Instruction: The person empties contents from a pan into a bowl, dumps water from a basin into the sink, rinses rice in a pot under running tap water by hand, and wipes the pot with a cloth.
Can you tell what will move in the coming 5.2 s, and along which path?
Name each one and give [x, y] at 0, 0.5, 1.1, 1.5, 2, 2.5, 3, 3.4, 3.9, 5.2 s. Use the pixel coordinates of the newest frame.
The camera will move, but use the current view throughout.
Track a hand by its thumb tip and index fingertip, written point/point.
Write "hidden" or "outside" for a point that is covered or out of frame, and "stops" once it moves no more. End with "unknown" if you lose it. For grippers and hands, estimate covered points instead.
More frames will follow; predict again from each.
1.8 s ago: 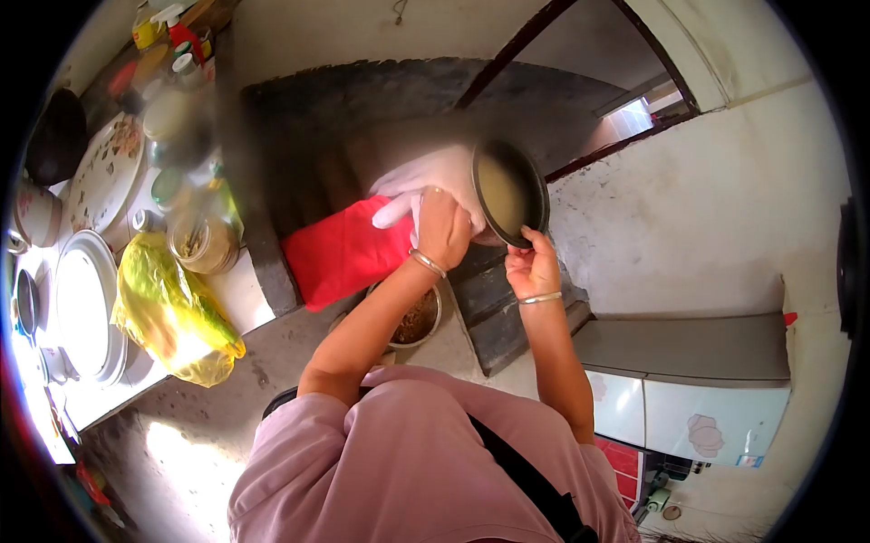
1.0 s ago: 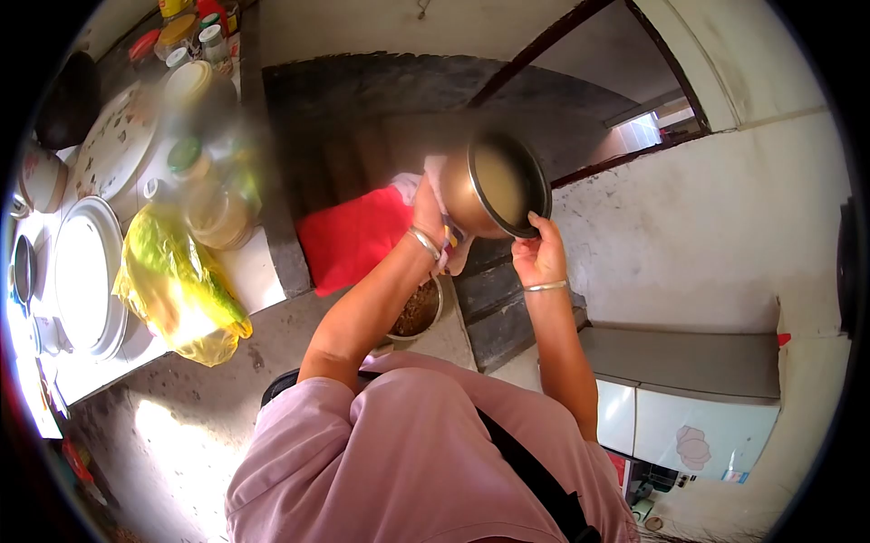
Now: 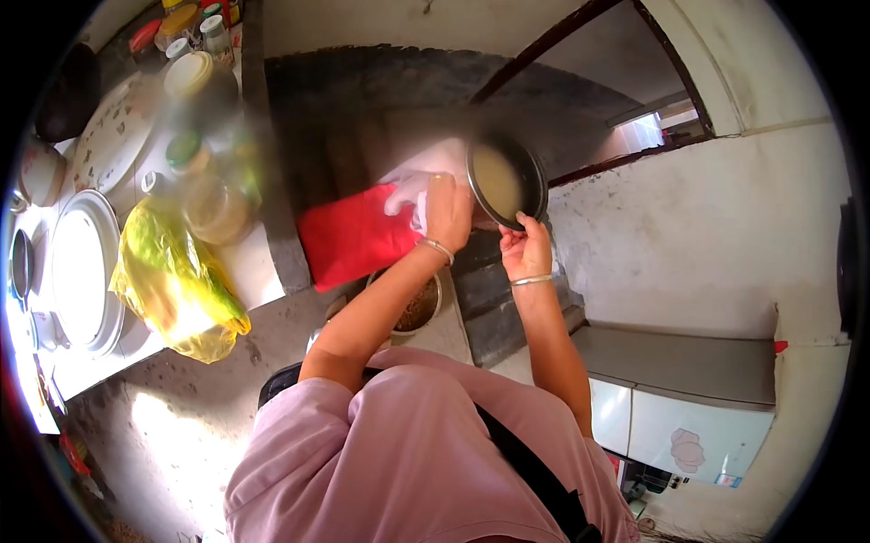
metal rice cooker pot: [503, 181] [489, 198] [468, 199] [402, 220] [367, 242] [366, 233] [409, 255] [510, 233] [581, 241] [655, 319]
pink cloth: [424, 176] [405, 199] [408, 228] [408, 228] [401, 206] [497, 162] [590, 270] [599, 334] [622, 351] [640, 345]
left hand: [469, 194]/[463, 196] [421, 225]/[414, 218] [406, 179]/[422, 188] [366, 249]/[370, 228] [336, 270]/[337, 248] [334, 266]/[339, 250] [371, 292]/[377, 277] [475, 268]/[480, 260] [559, 262]/[550, 261] [642, 334]/[632, 334]
right hand: [519, 213]/[522, 213] [525, 221]/[528, 225] [506, 221]/[509, 225] [462, 222]/[453, 237] [393, 176]/[400, 173] [531, 149]/[523, 142] [604, 248]/[599, 238] [591, 325]/[582, 319] [621, 330]/[621, 319] [660, 314]/[668, 306]

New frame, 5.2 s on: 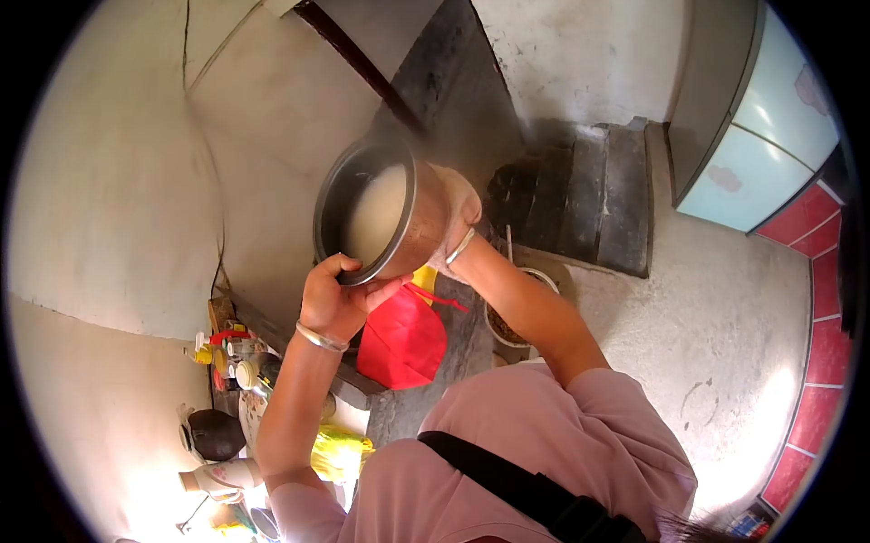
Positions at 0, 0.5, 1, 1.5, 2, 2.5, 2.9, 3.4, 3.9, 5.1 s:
metal rice cooker pot: [379, 212] [379, 191] [375, 188] [383, 202] [413, 229] [376, 235] [308, 290] [304, 327] [338, 293] [403, 204]
pink cloth: [457, 206] [457, 238] [451, 220] [474, 187] [459, 284] [435, 262] [417, 223] [372, 244] [329, 248] [404, 249]
left hand: [356, 258]/[387, 248] [358, 233]/[386, 225] [361, 227]/[381, 220] [367, 249]/[393, 246] [386, 269]/[408, 262] [350, 278]/[361, 266] [300, 328]/[302, 319] [297, 359]/[306, 350] [333, 319]/[331, 303] [405, 253]/[409, 252]
right hand: [411, 176]/[386, 175] [428, 189]/[406, 189] [388, 254]/[392, 237] [420, 173]/[412, 164] [441, 189]/[417, 192] [415, 229]/[387, 224] [415, 221]/[412, 217] [368, 243]/[374, 240] [349, 271]/[366, 274] [423, 200]/[425, 197]

